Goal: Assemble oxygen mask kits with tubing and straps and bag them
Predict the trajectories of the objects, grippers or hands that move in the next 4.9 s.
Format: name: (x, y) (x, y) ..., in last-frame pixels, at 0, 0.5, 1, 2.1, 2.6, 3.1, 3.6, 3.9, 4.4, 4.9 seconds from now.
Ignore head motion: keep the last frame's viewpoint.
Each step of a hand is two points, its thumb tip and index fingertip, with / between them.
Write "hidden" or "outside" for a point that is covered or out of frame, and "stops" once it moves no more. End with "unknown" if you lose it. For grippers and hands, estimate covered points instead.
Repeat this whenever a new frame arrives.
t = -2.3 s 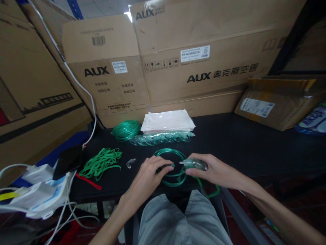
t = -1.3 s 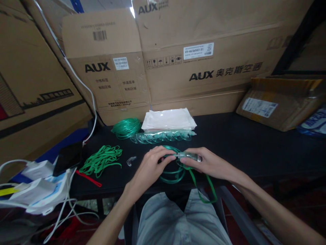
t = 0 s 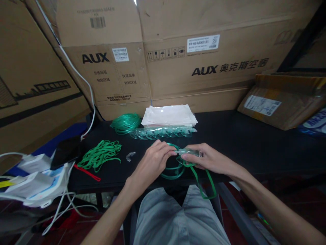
clear oxygen mask with green strap: (191, 154) (188, 155) (189, 152) (187, 151) (182, 157) (199, 169) (202, 167) (204, 154) (206, 145) (207, 145)
coil of green tubing: (170, 161) (170, 161) (170, 162) (175, 167) (171, 165) (184, 175) (197, 186) (205, 173) (207, 163) (207, 160)
left hand: (175, 152)/(178, 153) (172, 151)/(177, 154) (173, 151)/(176, 151) (171, 147)/(175, 150) (173, 186)/(173, 162) (192, 201)/(194, 184) (171, 171)/(172, 161) (181, 136)/(180, 134) (197, 115)/(189, 113) (189, 115)/(184, 112)
right hand: (181, 156)/(187, 163) (179, 160)/(178, 155) (179, 154)/(184, 159) (178, 156)/(176, 150) (193, 155)/(174, 150) (203, 185)/(191, 186) (207, 178)/(201, 178) (211, 160)/(202, 152) (211, 150)/(204, 142) (213, 149)/(205, 141)

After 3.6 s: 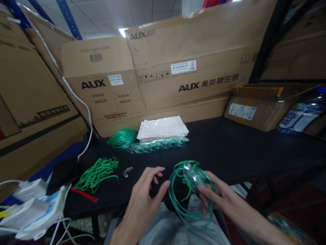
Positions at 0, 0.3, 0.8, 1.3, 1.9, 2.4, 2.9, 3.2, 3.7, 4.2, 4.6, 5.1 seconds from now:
clear oxygen mask with green strap: (194, 175) (195, 162) (197, 153) (198, 153) (208, 165) (196, 158) (204, 170) (208, 166) (196, 180) (188, 181) (187, 182) (186, 184)
coil of green tubing: (191, 194) (198, 180) (199, 170) (199, 168) (206, 181) (198, 175) (210, 189) (222, 195) (216, 208) (199, 211) (198, 213) (196, 215)
white and clear packaging pouch: (162, 128) (162, 128) (160, 128) (160, 129) (163, 130) (176, 140) (175, 140) (179, 146) (165, 170) (162, 171) (159, 170) (163, 167)
left hand: (166, 181)/(167, 172) (173, 146)/(173, 145) (188, 126)/(181, 123) (181, 126)/(177, 123) (174, 134)/(175, 136) (176, 148)/(181, 140) (194, 166)/(200, 159) (210, 184)/(219, 176) (196, 187)/(204, 178) (192, 186)/(196, 177) (191, 187)/(198, 182) (188, 189)/(192, 180)
right hand: (198, 185)/(195, 185) (200, 167)/(194, 160) (201, 157)/(196, 150) (203, 156)/(196, 149) (214, 165)/(201, 153) (200, 160)/(195, 152) (208, 168)/(205, 160) (216, 172)/(211, 161) (205, 181)/(195, 176) (194, 182)/(184, 178) (191, 187)/(184, 174) (189, 189)/(182, 183)

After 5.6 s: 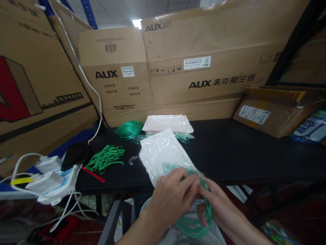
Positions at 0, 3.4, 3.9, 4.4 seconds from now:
clear oxygen mask with green strap: (178, 174) hidden hidden (217, 120)
coil of green tubing: (191, 206) hidden hidden (224, 124)
white and clear packaging pouch: (167, 161) hidden (227, 126) (227, 126)

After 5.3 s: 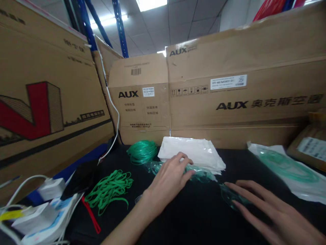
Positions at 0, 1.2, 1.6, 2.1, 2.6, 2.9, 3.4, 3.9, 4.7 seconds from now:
clear oxygen mask without strap: (234, 197) (196, 212) (197, 212) (198, 216) (197, 222) (199, 221) (196, 202) (188, 194) (193, 206)
small metal nose clip: hidden hidden (172, 216) (180, 213) (185, 213) (189, 214) (181, 183) (180, 181) (191, 192)
left hand: (192, 173)/(192, 167) (164, 202)/(167, 209) (165, 217)/(172, 219) (176, 211)/(182, 213) (183, 221)/(190, 208) (185, 217)/(189, 207) (182, 189)/(179, 201) (182, 184)/(182, 195) (187, 194)/(187, 202)
right hand: (243, 211)/(226, 188) (197, 221)/(186, 198) (205, 224)/(193, 196) (199, 222)/(189, 200) (198, 229)/(188, 205) (199, 231)/(188, 206) (189, 207)/(183, 185) (192, 187)/(182, 180) (196, 192)/(195, 195)

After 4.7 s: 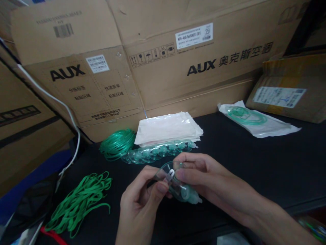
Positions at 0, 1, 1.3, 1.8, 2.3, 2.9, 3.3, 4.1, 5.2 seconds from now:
clear oxygen mask without strap: (178, 182) (179, 178) (183, 181) (186, 183) (172, 191) (174, 218) (171, 204) (171, 190) (176, 192)
small metal nose clip: (171, 174) (173, 174) (174, 178) (177, 180) (174, 201) (177, 232) (172, 211) hidden (168, 182)
left hand: (166, 178)/(169, 185) (170, 175)/(173, 180) (171, 176)/(174, 176) (172, 179)/(173, 177) (178, 210)/(168, 187) (180, 224)/(171, 227) (169, 203)/(169, 209) (174, 191)/(175, 191) (31, 153)/(46, 153)
right hand: (174, 176)/(176, 177) (174, 183)/(172, 175) (175, 183)/(174, 185) (178, 186)/(177, 186) (176, 223)/(180, 201) (173, 242)/(177, 234) (169, 212)/(175, 217) (167, 188)/(175, 191) (169, 193)/(164, 175)

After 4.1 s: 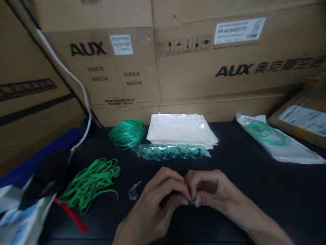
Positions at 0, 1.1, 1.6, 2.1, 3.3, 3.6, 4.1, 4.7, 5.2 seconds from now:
clear oxygen mask without strap: (191, 197) (191, 198) (214, 191) hidden (209, 182) (211, 187) stops
green elastic strap: hidden (82, 159) (195, 186) (180, 190) (178, 188) (181, 196) (185, 196) stops
left hand: (192, 198)/(193, 199) (60, 133)/(72, 134) (184, 165)/(182, 149) (176, 185)/(174, 173) (189, 180)/(188, 181) (190, 182)/(181, 175) (190, 176)/(187, 173) (198, 185)/(191, 180) (196, 181)/(187, 177)
right hand: (190, 196)/(195, 199) (189, 200)/(179, 176) (214, 189)/(202, 179) unknown

